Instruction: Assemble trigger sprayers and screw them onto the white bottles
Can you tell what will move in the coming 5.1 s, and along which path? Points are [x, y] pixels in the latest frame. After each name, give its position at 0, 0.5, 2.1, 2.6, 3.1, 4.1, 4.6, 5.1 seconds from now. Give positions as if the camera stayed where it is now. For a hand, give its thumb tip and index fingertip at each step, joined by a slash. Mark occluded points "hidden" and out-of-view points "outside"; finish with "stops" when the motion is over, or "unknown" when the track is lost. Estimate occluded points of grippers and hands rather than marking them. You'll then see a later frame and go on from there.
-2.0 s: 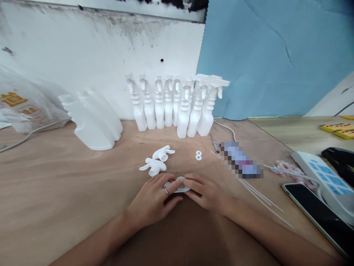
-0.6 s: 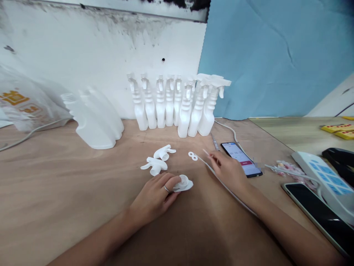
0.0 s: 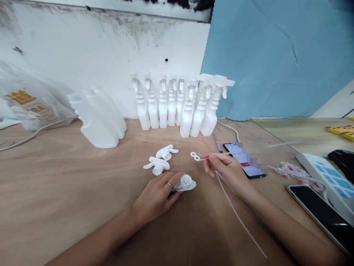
white trigger sprayer head: [185, 183] [185, 185] [244, 155] [244, 140] [244, 140] [218, 170] stops
white plastic bottle: [96, 124] [96, 124] [96, 124] [106, 130] [136, 139] [164, 174] stops
thin white dip tube: [246, 150] [234, 147] [202, 148] [224, 135] [200, 134] hidden hidden hidden
left hand: [179, 190]/[185, 175] [180, 193]/[189, 175] [113, 138]/[87, 130] [121, 144]/[91, 129] [132, 152]/[123, 136] [152, 186]/[161, 168] stops
right hand: [209, 156]/[203, 159] [194, 175]/[195, 183] [234, 161]/[240, 149] [248, 142]/[239, 144] [246, 143]/[238, 145] [209, 179]/[210, 164] [209, 172]/[212, 163] [206, 177]/[207, 163]

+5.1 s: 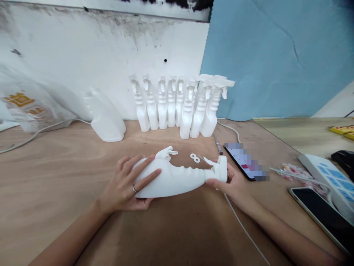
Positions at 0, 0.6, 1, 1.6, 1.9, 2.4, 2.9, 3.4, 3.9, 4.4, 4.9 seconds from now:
white trigger sprayer head: [220, 171] [223, 179] [219, 174] [205, 190] [204, 191] [214, 160] [167, 84] [180, 85] stops
white trigger sprayer head: [158, 168] [158, 168] [158, 168] [158, 168] [158, 168] [158, 168] [158, 168] [158, 168] [158, 168] [162, 168] [177, 181]
white plastic bottle: [165, 180] [167, 185] [166, 181] [142, 195] [142, 195] [160, 177] [164, 120] [177, 119] stops
small white ring washer: [197, 160] [197, 160] [197, 160] [197, 160] [197, 160] [197, 164] [197, 168] [196, 170] [197, 171] [201, 174] [200, 182]
left hand: [152, 191]/[161, 171] [152, 196]/[162, 176] [158, 197]/[164, 171] [185, 201]/[186, 183] [186, 203]/[189, 182] [163, 172]/[161, 155] [166, 127]/[157, 121] [184, 125]/[171, 121] [181, 129]/[174, 125] [158, 176]/[159, 168] [171, 191]/[178, 180]
right hand: [206, 179]/[207, 165] [207, 187]/[211, 183] [203, 179]/[208, 184] [194, 203]/[195, 195] [195, 204]/[193, 196] [206, 177]/[202, 175] [200, 179]/[194, 173] [202, 178]/[194, 177] [203, 176]/[194, 174] [204, 176]/[198, 174] [200, 181]/[199, 185]

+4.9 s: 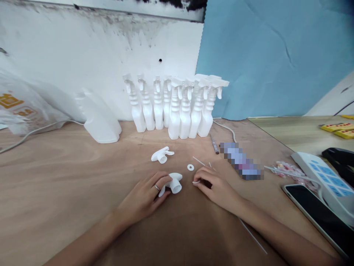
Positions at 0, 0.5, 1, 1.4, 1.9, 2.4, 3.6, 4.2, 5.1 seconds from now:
white trigger sprayer head: [172, 183] [182, 195] [183, 197] [181, 197] [182, 197] [179, 192] [177, 192] [177, 194] [174, 195]
thin white dip tube: [200, 162] [200, 162] [200, 162] [200, 162] [200, 162] [208, 167] [198, 139] [172, 146] [165, 151]
small white ring washer: [196, 182] [185, 194] [184, 194] hidden hidden hidden hidden hidden hidden
left hand: [167, 192]/[174, 181] [176, 200]/[184, 191] [174, 203]/[183, 195] [177, 204]/[184, 197] [176, 204]/[183, 197] [172, 199]/[179, 187] [175, 198]/[182, 182] [174, 198]/[181, 185] [175, 205]/[174, 178]
right hand: [196, 181]/[196, 185] [194, 201]/[183, 196] [187, 205]/[183, 198] [187, 202]/[182, 198] [188, 204]/[182, 199] [210, 171]/[212, 172] [182, 172]/[186, 184] [176, 185]/[182, 186] [190, 194]/[172, 190]

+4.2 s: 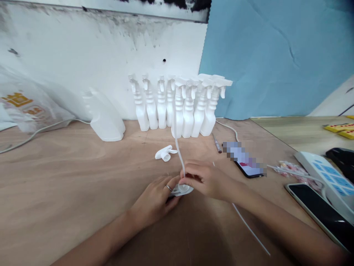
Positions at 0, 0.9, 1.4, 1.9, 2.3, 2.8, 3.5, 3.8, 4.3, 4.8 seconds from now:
white trigger sprayer head: [183, 189] [178, 190] [243, 157] [239, 144] [249, 142] [242, 144] [216, 166] [218, 167] stops
white plastic bottle: [103, 120] [103, 120] [105, 120] [112, 122] [142, 140] [158, 159] [168, 177] [169, 178] stops
thin white dip tube: [177, 144] [168, 149] [199, 153] [199, 137] [204, 136] [211, 152] hidden hidden hidden hidden
left hand: [177, 195]/[184, 182] [178, 202]/[178, 176] [127, 135]/[97, 127] [129, 145]/[107, 127] [137, 156]/[134, 140] [143, 172]/[152, 160] [150, 190]/[163, 172] [151, 192]/[165, 173] [150, 191]/[165, 172] [151, 191]/[165, 175]
right hand: [180, 182]/[185, 183] [193, 191]/[176, 187] [238, 167]/[235, 154] [243, 147]/[234, 146] [254, 145]/[244, 146] [242, 149]/[236, 149] [210, 174]/[211, 160] [209, 171]/[211, 162] [208, 173]/[210, 160] [208, 172]/[211, 175]

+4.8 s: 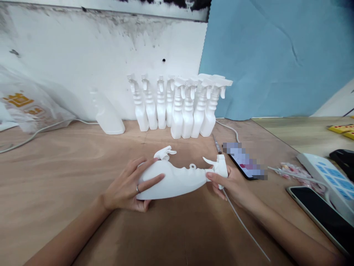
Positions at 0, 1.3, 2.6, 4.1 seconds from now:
white trigger sprayer head: [218, 170] [212, 171] [165, 86] [165, 86]
white trigger sprayer head: [164, 154] [164, 154] [164, 154] [177, 166]
white plastic bottle: [168, 181] [164, 181] [164, 124] [167, 124]
small white ring washer: [192, 166] [192, 166] [191, 166] [196, 179]
left hand: [149, 192]/[163, 176] [176, 180]/[168, 162] [168, 137]/[156, 132] [173, 179]/[179, 165]
right hand: [206, 173]/[210, 176] [200, 182]/[199, 171] [196, 182]/[189, 170] [198, 180]/[195, 181]

